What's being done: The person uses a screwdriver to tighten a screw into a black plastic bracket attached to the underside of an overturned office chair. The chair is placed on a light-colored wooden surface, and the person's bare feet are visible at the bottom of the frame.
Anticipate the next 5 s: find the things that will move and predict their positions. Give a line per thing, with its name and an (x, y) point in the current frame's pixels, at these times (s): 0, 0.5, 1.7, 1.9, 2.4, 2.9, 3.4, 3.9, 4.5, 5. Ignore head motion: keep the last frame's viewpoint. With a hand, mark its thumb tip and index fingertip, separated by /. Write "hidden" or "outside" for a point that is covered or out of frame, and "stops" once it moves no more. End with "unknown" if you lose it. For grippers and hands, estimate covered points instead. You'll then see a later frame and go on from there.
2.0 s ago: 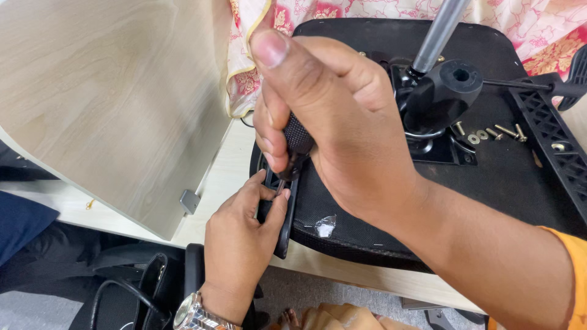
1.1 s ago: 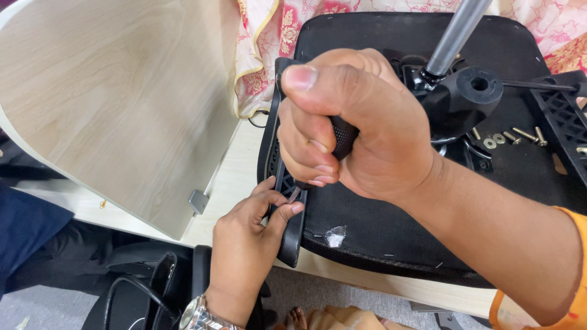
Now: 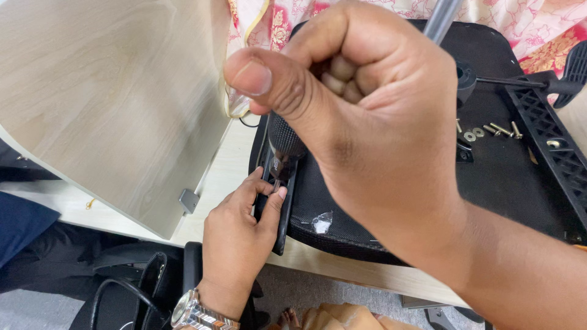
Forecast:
black-handled screwdriver: (286, 139) (296, 140) (291, 132) (290, 138) (295, 106) (299, 106) (300, 112) (314, 109) (310, 113) (291, 119)
left hand: (280, 192)/(266, 193) (283, 193)/(263, 172) (279, 199)/(257, 180) (265, 200)/(254, 172) (279, 192)/(276, 182) (280, 191)/(274, 185) (278, 192)/(270, 188) (280, 189)/(266, 189) (281, 191)/(266, 194) (280, 191)/(265, 197)
right hand: (261, 76)/(278, 96) (277, 5)/(296, 132) (253, 95)/(290, 137) (251, 107)/(290, 97) (263, 138)/(288, 107) (295, 148)/(293, 93) (304, 145)/(281, 88) (329, 129)/(298, 86) (305, 132)/(288, 84) (281, 143)/(260, 74)

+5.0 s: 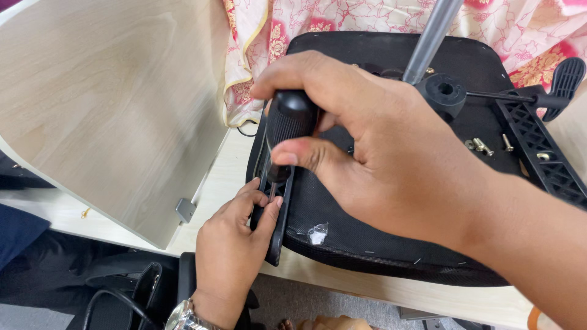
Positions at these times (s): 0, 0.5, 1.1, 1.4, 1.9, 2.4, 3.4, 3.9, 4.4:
black-handled screwdriver: (288, 131) (297, 107) (293, 130) (281, 126) (279, 145) (274, 144) (295, 139) (289, 128) (317, 132)
left hand: (277, 200)/(263, 206) (278, 206)/(261, 201) (276, 202)/(262, 201) (275, 198)/(258, 180) (276, 202)/(258, 208) (275, 201)/(257, 209) (278, 206)/(261, 204) (279, 198)/(264, 185) (280, 201)/(272, 198)
right hand: (278, 153)/(258, 88) (273, 132)/(275, 76) (281, 158)/(261, 96) (258, 157)/(252, 102) (283, 160)/(255, 131) (243, 189)/(251, 113) (283, 169)/(276, 129) (292, 143)/(294, 124) (340, 54)/(345, 124)

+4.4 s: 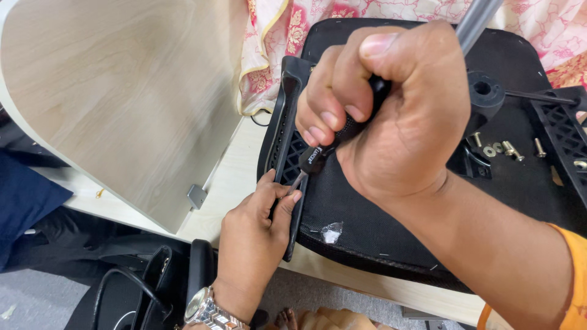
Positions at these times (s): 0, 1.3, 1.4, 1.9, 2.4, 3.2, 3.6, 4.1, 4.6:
black-handled screwdriver: (347, 126) (336, 131) (337, 145) (312, 136) (318, 112) (316, 112) (319, 158) (348, 139) (319, 151)
left hand: (295, 195)/(287, 192) (292, 196)/(274, 174) (292, 196)/(275, 172) (292, 193)/(275, 170) (292, 194)/(276, 188) stops
right hand: (381, 41)/(378, 120) (334, 5)/(334, 123) (325, 28)/(349, 140) (267, 85)/(305, 57) (276, 159)/(286, 94) (294, 142)/(281, 99) (249, 77)/(286, 141) (298, 26)/(337, 133) (282, 37)/(290, 67)

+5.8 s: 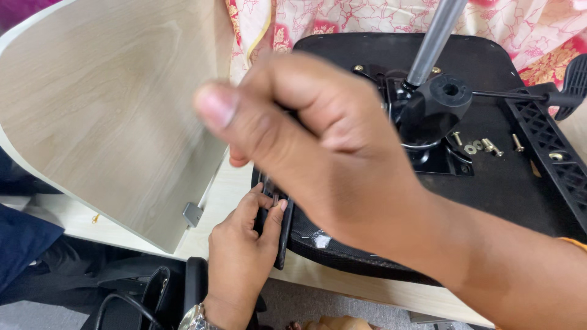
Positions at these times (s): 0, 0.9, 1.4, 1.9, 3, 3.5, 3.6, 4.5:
black-handled screwdriver: (273, 186) (280, 170) (295, 128) (286, 122) (289, 115) (283, 126) (279, 132) (277, 114)
right hand: (224, 108)/(255, 155) (213, 121)/(282, 106) (248, 167)/(282, 104) (272, 150)/(249, 90) (297, 52)/(301, 92) (276, 48)/(305, 106) (265, 59)/(299, 111) (289, 48)/(278, 85)

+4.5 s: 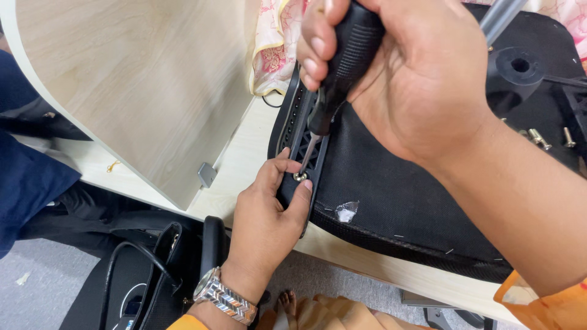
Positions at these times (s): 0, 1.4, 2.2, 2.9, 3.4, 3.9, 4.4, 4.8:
black-handled screwdriver: (341, 73) (351, 115) (340, 98) (333, 108) (311, 136) (322, 86) (321, 67) (310, 67)
left hand: (306, 184)/(293, 169) (306, 184)/(299, 174) (292, 189)/(287, 168) (302, 187)/(300, 175) (297, 198)/(295, 190) (302, 181)/(300, 171) (304, 190)/(291, 163) (286, 184)/(287, 171)
right hand: outside/(351, 37) (355, 20)/(353, 71) outside/(331, 33) (293, 23)/(322, 73) (241, 66)/(292, 86) outside/(316, 49) outside/(301, 29) (343, 19)/(327, 54)

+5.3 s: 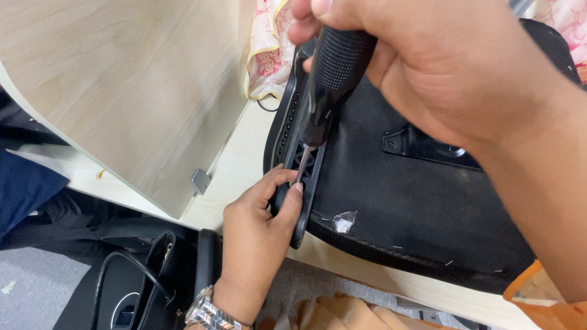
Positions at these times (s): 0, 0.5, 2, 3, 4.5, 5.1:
black-handled screwdriver: (330, 84) (335, 71) (323, 83) (344, 79) (349, 97) (310, 86)
left hand: (298, 186)/(295, 172) (300, 187)/(291, 178) (296, 191)/(290, 176) (337, 214)/(280, 138) (297, 190)/(299, 165) (293, 186)/(290, 174)
right hand: (342, 2)/(323, 29) (349, 9)/(323, 25) (332, 72)/(320, 44) outside/(372, 46) outside/(410, 51) (287, 7)/(291, 41)

